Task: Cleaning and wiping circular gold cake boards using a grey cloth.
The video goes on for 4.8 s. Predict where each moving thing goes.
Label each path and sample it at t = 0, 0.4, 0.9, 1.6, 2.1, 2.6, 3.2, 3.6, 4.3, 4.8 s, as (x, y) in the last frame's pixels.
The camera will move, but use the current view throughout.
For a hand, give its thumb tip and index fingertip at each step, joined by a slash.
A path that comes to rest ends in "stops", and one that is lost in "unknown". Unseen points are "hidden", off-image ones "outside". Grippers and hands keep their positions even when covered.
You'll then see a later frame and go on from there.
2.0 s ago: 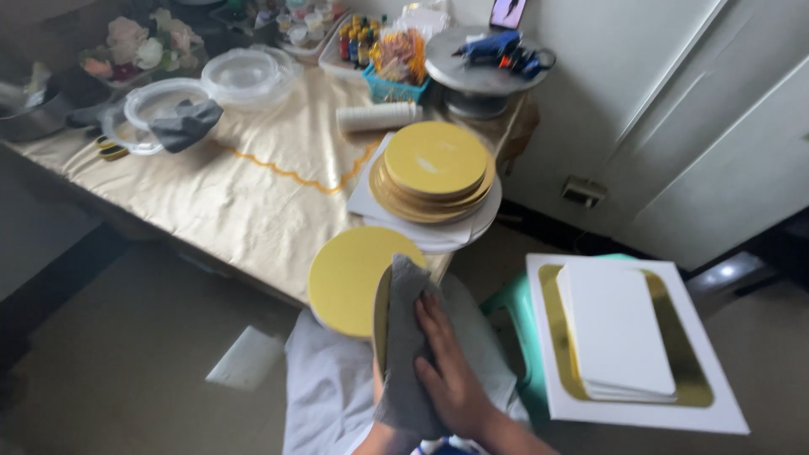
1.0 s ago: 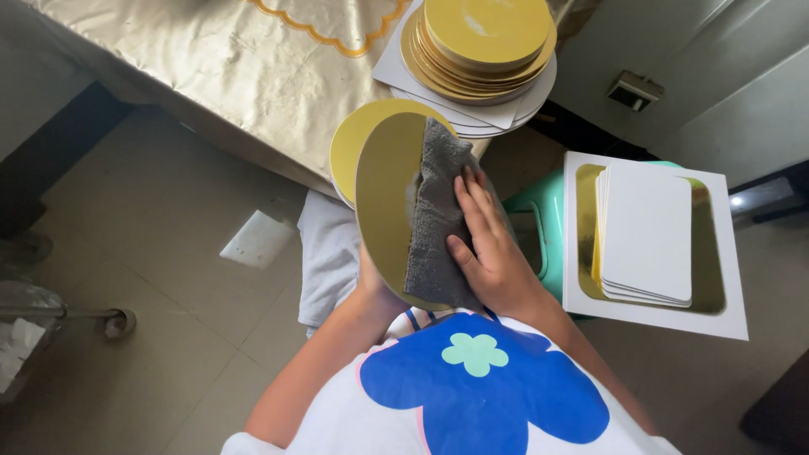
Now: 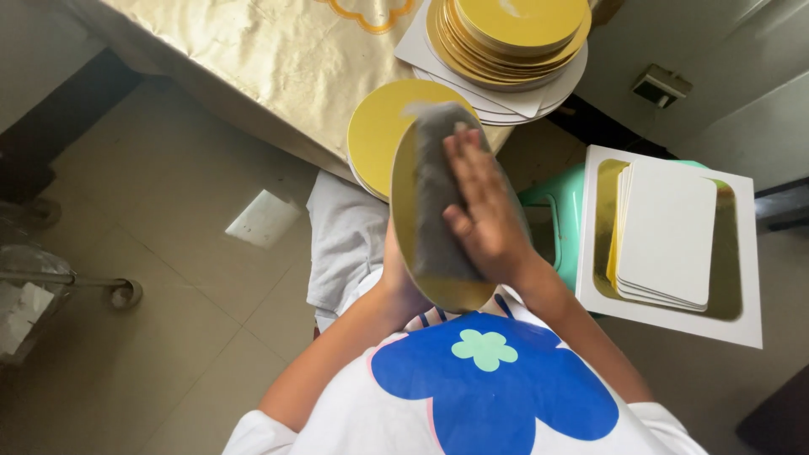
grey cloth: (442, 196) (430, 212) (482, 204) (441, 179) (444, 189) (422, 219) (436, 214) (464, 196) (377, 215) (403, 186)
round gold cake board with C-shaped mark: (445, 212) (472, 212) (473, 234) (457, 209) (461, 228) (470, 222) (476, 213) (460, 214) (515, 192) (526, 217)
left hand: (412, 198)/(444, 166) (457, 244)/(457, 194) (448, 207)/(502, 196) (419, 189)/(465, 164) (412, 197)/(464, 181) (412, 217)/(430, 193) (434, 242)/(443, 207) (449, 247)/(470, 187) (550, 273)/(572, 196) (554, 287)/(577, 214)
right hand: (447, 212)/(454, 142) (428, 273)/(424, 187) (491, 199)/(491, 136) (441, 205)/(453, 129) (447, 196)/(453, 135) (411, 256)/(400, 186) (429, 287)/(421, 208) (471, 200)/(470, 152) (463, 226)/(503, 164) (463, 207)/(501, 146)

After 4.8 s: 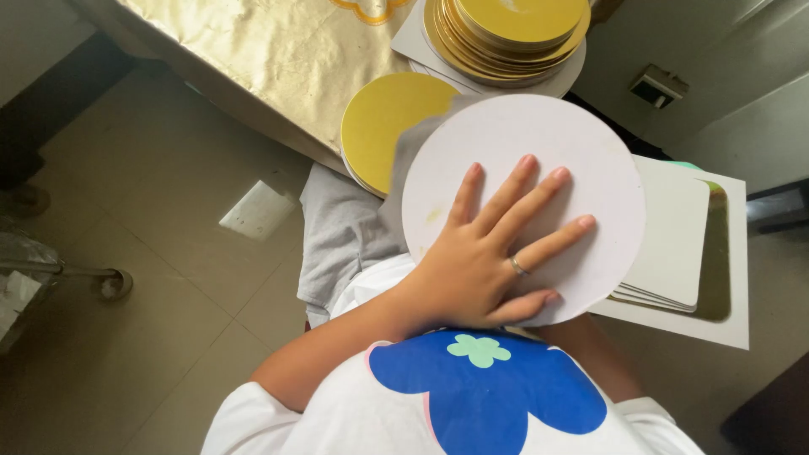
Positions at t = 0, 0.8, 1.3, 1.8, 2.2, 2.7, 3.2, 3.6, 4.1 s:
grey cloth: (399, 177) (603, 165) (506, 181) (522, 251) (492, 251) (471, 247) stops
round gold cake board with C-shaped mark: (523, 210) (498, 188) (458, 200) (426, 204) (422, 142) (410, 143) (409, 141) (414, 139) (419, 133)
left hand: (551, 281)/(576, 207) (535, 290)/(539, 172) (419, 213)/(455, 173) (375, 200)/(377, 186) (385, 171)/(368, 153) (366, 174)/(331, 150) (404, 207)/(401, 181) (424, 215)/(436, 186) (422, 199)/(436, 176)
right hand: (460, 200)/(499, 139) (488, 185)/(518, 134) (510, 180)/(521, 151) (537, 232)/(521, 229) (500, 239)/(487, 234) (478, 247)/(465, 241) stops

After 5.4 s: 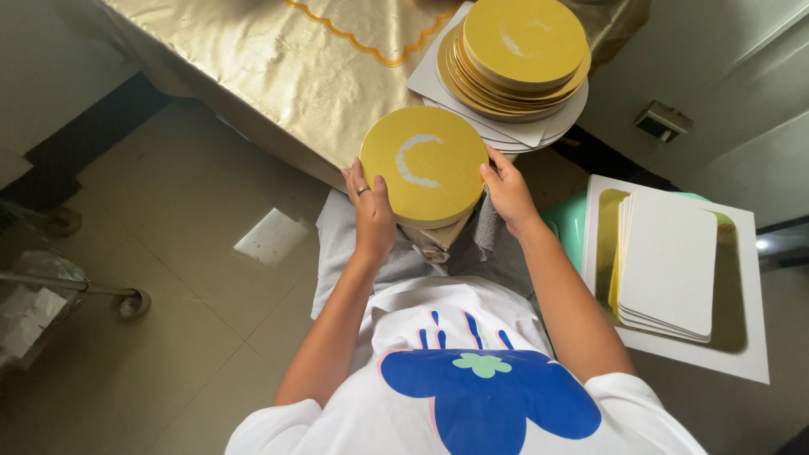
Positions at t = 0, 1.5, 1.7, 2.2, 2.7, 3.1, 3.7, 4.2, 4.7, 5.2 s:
grey cloth: (489, 225) (526, 151) (540, 161) (552, 286) (597, 280) (499, 218) (545, 206) (611, 307) (617, 259) (629, 251)
round gold cake board with faint smudges: (525, 39) (525, 70) (535, 77) (484, 219) (458, 216) (482, 237) (487, 246) (476, 248) (462, 238) (440, 225)
left hand: (379, 179)/(358, 161) (346, 219)/(339, 194) (345, 227)/(340, 196) (384, 222)/(432, 214) (409, 243)/(422, 227) (436, 261)/(449, 243) (441, 271)/(455, 249) (437, 270)/(449, 248) (421, 261)/(434, 239) (394, 250)/(409, 227)
right hand: (483, 165)/(479, 145) (536, 101)/(535, 83) (557, 114)/(549, 101) (541, 265)/(534, 261) (633, 287)/(627, 276) (476, 269)/(487, 229) (572, 226)/(572, 221) (650, 244)/(641, 245) (693, 248)/(670, 238) (719, 237)/(703, 218)

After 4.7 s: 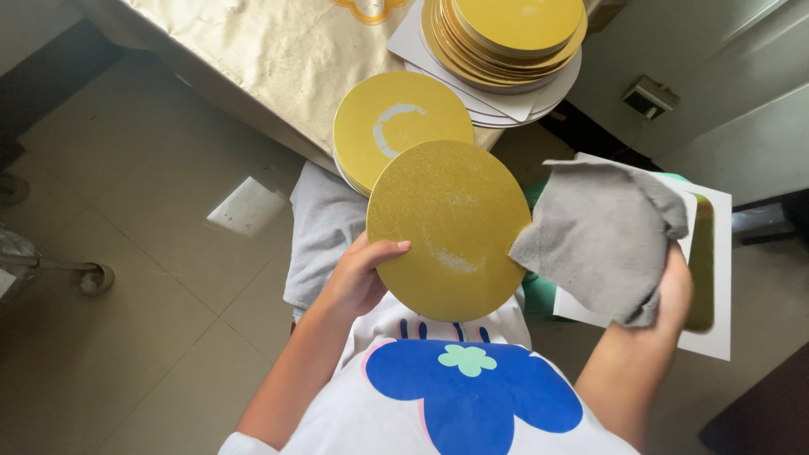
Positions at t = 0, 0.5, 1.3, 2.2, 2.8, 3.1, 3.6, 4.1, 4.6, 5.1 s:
grey cloth: (600, 240) (614, 234) (498, 257) (479, 257) (479, 257) (474, 249) (486, 257) (472, 253) (469, 240) (493, 235)
round gold cake board with faint smudges: (449, 230) (425, 214) (466, 251) (461, 250) (462, 249) (471, 253) (469, 254) (474, 256) (469, 243) (463, 229)
left hand: (401, 244)/(416, 219) (372, 232)/(389, 206) (424, 261)/(441, 232) (429, 265)/(442, 230) (432, 265)/(443, 230) (440, 265)/(452, 232) (441, 270)/(452, 235) (451, 265)/(462, 240) (429, 253)/(447, 233) (422, 252)/(439, 225)
right hand: (677, 232)/(653, 220) (706, 222)/(691, 201) (503, 235)/(505, 207) (469, 246)/(490, 190) (469, 246)/(492, 191) (450, 248)/(466, 191) (506, 221)/(506, 220) (476, 250)/(474, 186) (457, 247)/(483, 173) (494, 220)/(521, 168)

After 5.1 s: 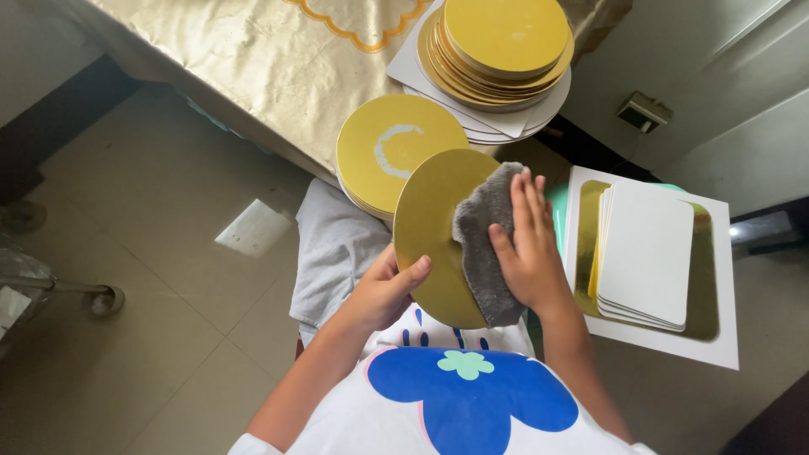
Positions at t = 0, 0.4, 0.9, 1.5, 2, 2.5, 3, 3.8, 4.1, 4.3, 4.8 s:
grey cloth: (490, 243) (482, 261) (432, 269) (420, 245) (422, 159) (474, 16) (453, 33) (425, 112) (406, 131) (423, 115) (425, 74)
round gold cake board with faint smudges: (460, 238) (453, 232) (435, 217) (423, 218) (419, 159) (481, 16) (458, 27) (417, 170) (412, 163) (415, 165) (415, 136)
left hand: (422, 261)/(438, 235) (423, 260)/(427, 228) (425, 278)/(422, 225) (377, 238)/(404, 210) (432, 182)/(424, 149) (446, 76)/(458, 62) (446, 61)/(455, 43) (404, 158)/(418, 156) (401, 160)/(416, 160) (404, 157)/(418, 158) (426, 155)/(435, 140)
right hand: (489, 228)/(514, 178) (478, 254)/(506, 204) (436, 304)/(434, 223) (404, 273)/(413, 207) (397, 185)/(386, 130) (451, 42)/outside (436, 54)/(447, 8) (419, 106)/(421, 67) (386, 149)/(378, 104) (402, 119)/(404, 77) (419, 86)/(422, 37)

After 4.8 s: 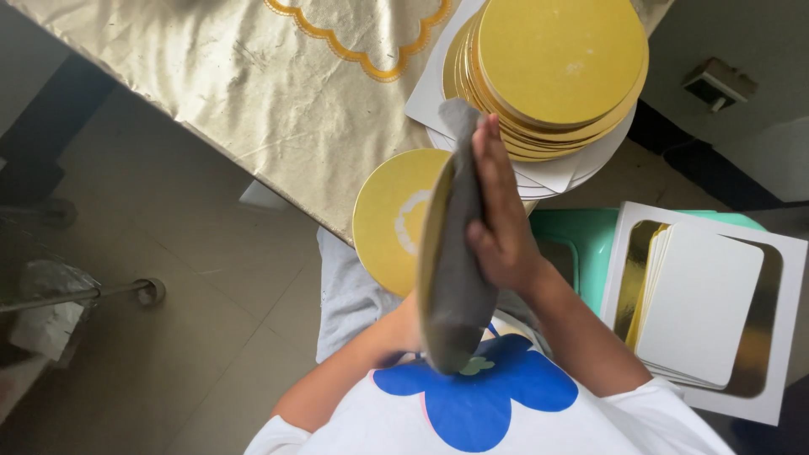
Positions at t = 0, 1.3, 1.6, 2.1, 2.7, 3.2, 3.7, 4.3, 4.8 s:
grey cloth: (465, 227) (571, 131) (401, 248) (408, 230) (412, 232) (483, 340) (406, 149) (408, 214) (409, 298)
round gold cake board with faint smudges: (446, 259) (496, 208) (447, 190) (398, 187) (394, 234) (458, 219) (515, 233) (469, 249) (431, 239)
left hand: (462, 309)/(473, 253) (506, 256)/(499, 167) (467, 238)/(464, 175) (389, 217)/(409, 198) (426, 244)/(422, 197) (491, 271)/(496, 195) (541, 288)/(554, 219) (493, 300)/(487, 231) (428, 280)/(424, 238)
right hand: (456, 248)/(462, 160) (484, 206)/(476, 147) (380, 255)/(359, 201) (397, 280)/(391, 204) (385, 268)/(380, 190) (401, 275)/(396, 196) (460, 348)/(460, 292) (401, 312)/(399, 224) (410, 371)/(408, 288)

